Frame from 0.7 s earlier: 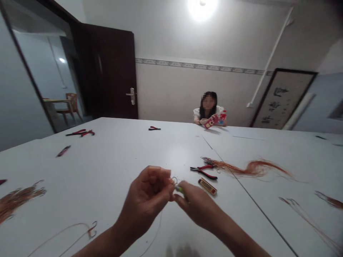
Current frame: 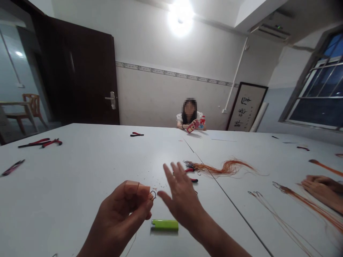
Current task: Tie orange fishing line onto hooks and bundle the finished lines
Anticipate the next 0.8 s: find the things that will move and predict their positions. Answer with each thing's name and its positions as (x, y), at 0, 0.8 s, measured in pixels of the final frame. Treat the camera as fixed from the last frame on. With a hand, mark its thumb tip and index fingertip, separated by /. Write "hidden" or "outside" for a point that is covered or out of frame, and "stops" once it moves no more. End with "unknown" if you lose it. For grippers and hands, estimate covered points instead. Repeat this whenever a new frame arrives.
right hand: (162, 193)/(165, 168) (158, 205)/(152, 202)

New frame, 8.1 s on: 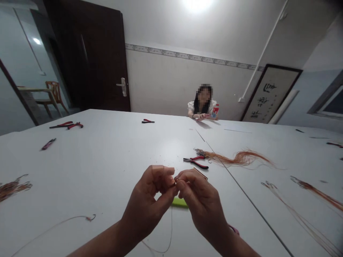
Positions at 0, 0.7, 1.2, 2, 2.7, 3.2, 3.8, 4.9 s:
green lighter: (180, 203) (180, 203) (171, 203) (203, 187) (202, 187) (198, 193) (195, 185) (195, 180)
fishing hook with orange line: (176, 183) (177, 191) (164, 173) (174, 186) (177, 184) (175, 188) (170, 183) (174, 191)
left hand: (175, 188)/(172, 176) (171, 196)/(168, 183) (162, 178)/(156, 164) (166, 191)/(172, 176) (169, 188)/(168, 171) (167, 187)/(166, 175) (163, 186)/(163, 176) (165, 195)/(166, 190)
right hand: (181, 183)/(179, 193) (183, 191)/(180, 196) (179, 204)/(178, 208) (183, 185)/(180, 182) (180, 187)/(179, 185) (183, 196)/(181, 197) (182, 185)/(182, 187) (181, 192)/(188, 162)

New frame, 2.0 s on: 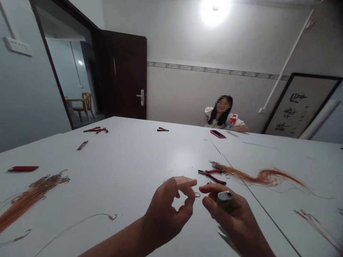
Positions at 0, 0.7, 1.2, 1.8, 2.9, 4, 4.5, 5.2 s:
green lighter: (226, 201) (225, 201) (221, 207) (218, 197) (217, 192) (232, 218) (277, 206) (229, 218)
fishing hook with orange line: (196, 195) (199, 194) (197, 197) (193, 192) (198, 200) (200, 201) (197, 194) (199, 203)
left hand: (187, 199)/(196, 185) (190, 197)/(191, 180) (188, 196)/(189, 183) (186, 194)/(187, 184) (189, 202)/(191, 197) (190, 199)/(199, 200) (183, 194)/(191, 192) (187, 196)/(195, 195)
right hand: (205, 195)/(201, 193) (202, 197)/(200, 195) (205, 207)/(203, 207) (204, 196)/(203, 198) (203, 203)/(209, 173) (204, 203)/(211, 197) (244, 185)/(253, 180) (203, 206)/(209, 198)

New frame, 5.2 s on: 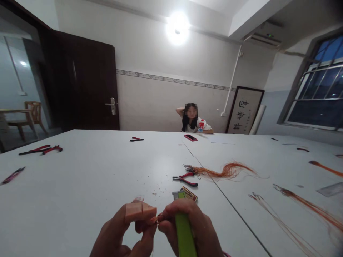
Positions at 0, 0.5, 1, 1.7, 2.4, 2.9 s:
green lighter: (184, 228) (192, 211) (189, 220) (190, 229) (177, 200) (183, 215)
fishing hook with orange line: (158, 220) (155, 208) (159, 216) (158, 214) (147, 199) (156, 211)
left hand: (146, 215)/(153, 212) (143, 211)/(147, 206) (147, 219)/(152, 214) (145, 216)/(149, 214) (137, 202)/(135, 195) (146, 212)/(146, 207)
right hand: (163, 221)/(166, 211) (173, 205)/(169, 187) (166, 213)/(159, 207) (160, 220)/(158, 221) (164, 201)/(165, 209) (157, 223)/(159, 208)

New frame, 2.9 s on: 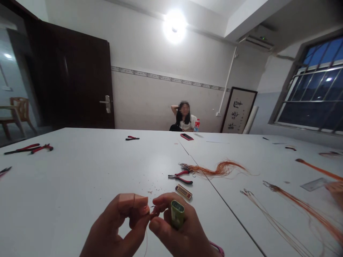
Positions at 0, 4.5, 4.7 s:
fishing hook with orange line: (151, 211) (154, 218) (154, 217)
left hand: (142, 213)/(141, 207) (144, 223)/(148, 217) (144, 220)/(149, 213)

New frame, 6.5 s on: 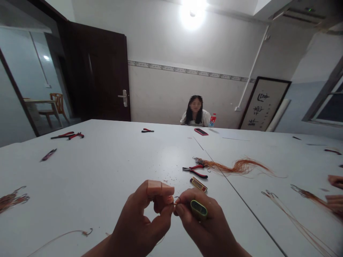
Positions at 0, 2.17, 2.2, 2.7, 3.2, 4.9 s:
green lighter: (198, 210) hidden hidden hidden (193, 207) (193, 196)
fishing hook with orange line: (175, 202) hidden hidden hidden (160, 189) (169, 192)

